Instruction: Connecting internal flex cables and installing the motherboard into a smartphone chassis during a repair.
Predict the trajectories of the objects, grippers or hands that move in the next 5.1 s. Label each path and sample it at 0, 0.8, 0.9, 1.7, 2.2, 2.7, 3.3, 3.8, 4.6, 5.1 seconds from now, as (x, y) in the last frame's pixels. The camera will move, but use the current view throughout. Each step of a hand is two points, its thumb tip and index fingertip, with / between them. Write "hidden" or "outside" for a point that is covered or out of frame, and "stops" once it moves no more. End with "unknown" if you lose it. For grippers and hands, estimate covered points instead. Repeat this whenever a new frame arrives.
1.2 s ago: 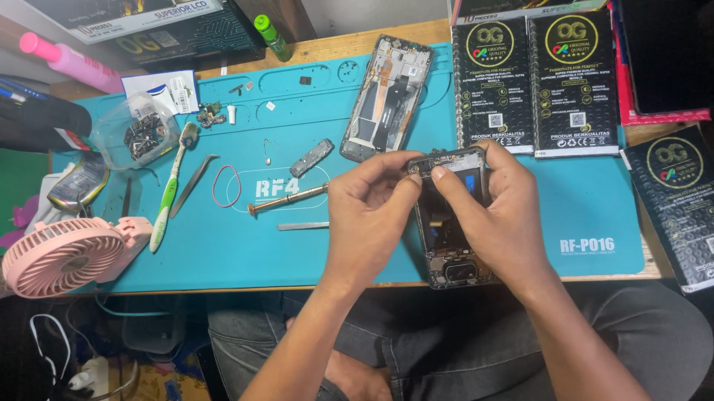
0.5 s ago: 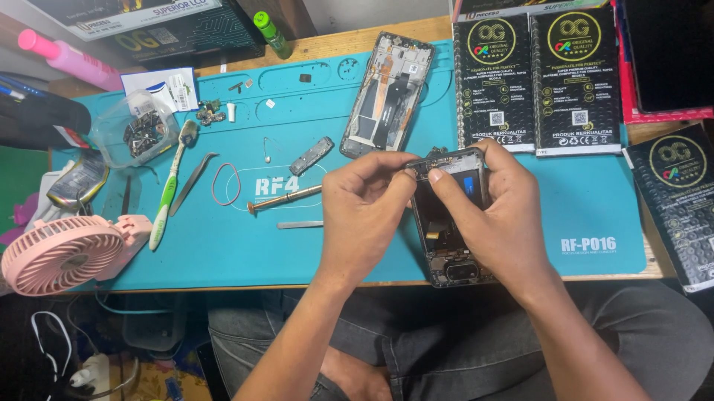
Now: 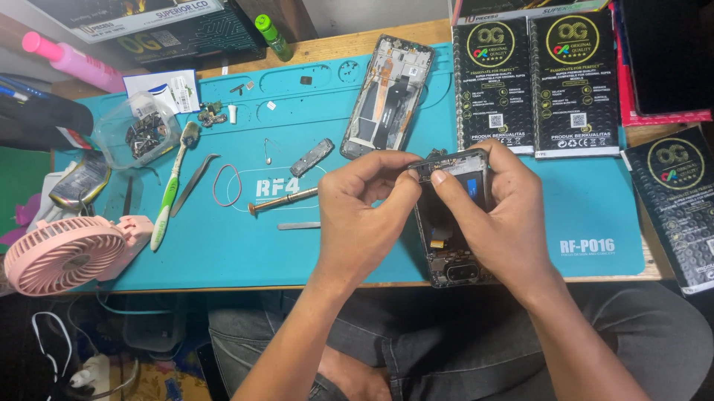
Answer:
open smartphone chassis with battery: (457, 218) (496, 186) (499, 196) (498, 202) (543, 202) (534, 198) (478, 196) (479, 185) (491, 130) (464, 111)
left hand: (411, 171)/(424, 165) (463, 194)/(461, 176) (466, 203)/(465, 188) (470, 209)/(463, 181) (508, 210)/(501, 187) (501, 203)/(493, 182) (434, 151)/(432, 128) (390, 161)/(397, 165) (480, 205)/(476, 188) (456, 200)/(446, 183)
right hand: (437, 171)/(449, 173) (478, 186)/(495, 172) (479, 198)/(498, 183) (489, 195)/(507, 192) (529, 198)/(546, 190) (536, 198)/(540, 189) (493, 172)/(494, 151) (612, 118)/(488, 125) (573, 115)/(466, 102) (470, 200)/(483, 92)

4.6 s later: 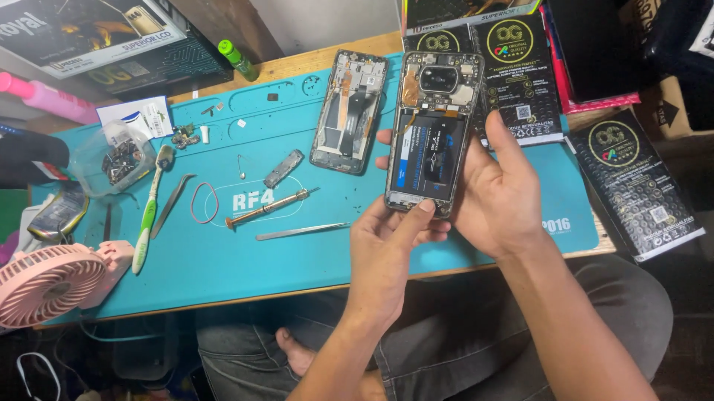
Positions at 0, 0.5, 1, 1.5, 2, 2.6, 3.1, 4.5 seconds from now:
open smartphone chassis with battery: (432, 134) (404, 119) (407, 120) (413, 116) (418, 112) (415, 117) (416, 116) (394, 119)
left hand: (430, 203)/(429, 188) (406, 200)/(398, 186) (394, 197)/(396, 184) (403, 200)/(368, 167) (402, 202)/(367, 158) (402, 191)/(372, 165) (402, 192)/(372, 162) (386, 194)/(358, 159)
right hand: (495, 115)/(407, 110) (418, 199)/(421, 100) (413, 197)/(417, 100) (414, 200)/(428, 98) (418, 197)/(436, 94) (415, 200)/(429, 97) (416, 199)/(428, 95) (400, 194)/(423, 97)

